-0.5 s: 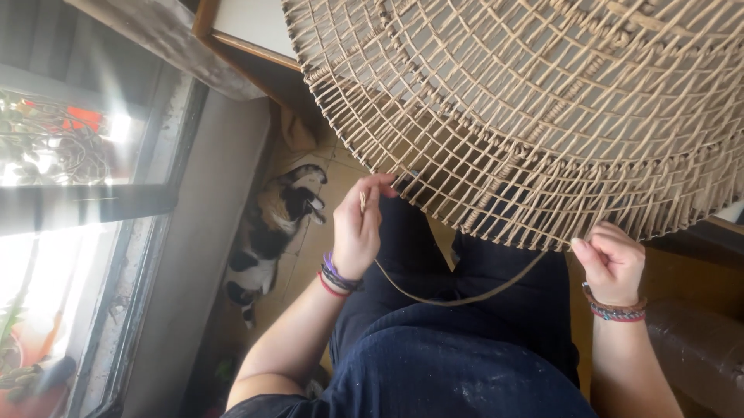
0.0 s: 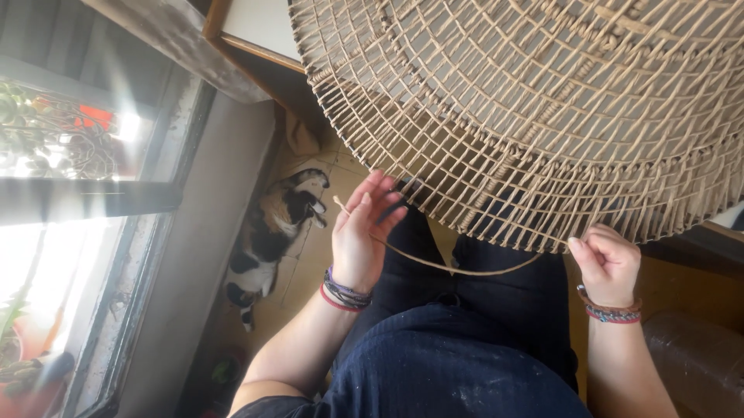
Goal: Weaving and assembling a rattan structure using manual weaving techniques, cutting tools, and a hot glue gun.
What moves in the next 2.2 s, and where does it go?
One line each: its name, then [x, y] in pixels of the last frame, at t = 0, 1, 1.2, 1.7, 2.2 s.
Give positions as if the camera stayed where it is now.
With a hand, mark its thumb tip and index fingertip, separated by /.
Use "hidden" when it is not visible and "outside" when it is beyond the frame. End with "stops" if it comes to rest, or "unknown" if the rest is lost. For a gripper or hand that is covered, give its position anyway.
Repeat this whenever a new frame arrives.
thin rattan weaving strand: [448, 269] [441, 255] [441, 247] [440, 254] [465, 277]
left hand: [367, 198]/[378, 172] [378, 182]/[381, 164] [394, 178]/[385, 163] [394, 177]/[380, 158] [414, 223]/[432, 195]

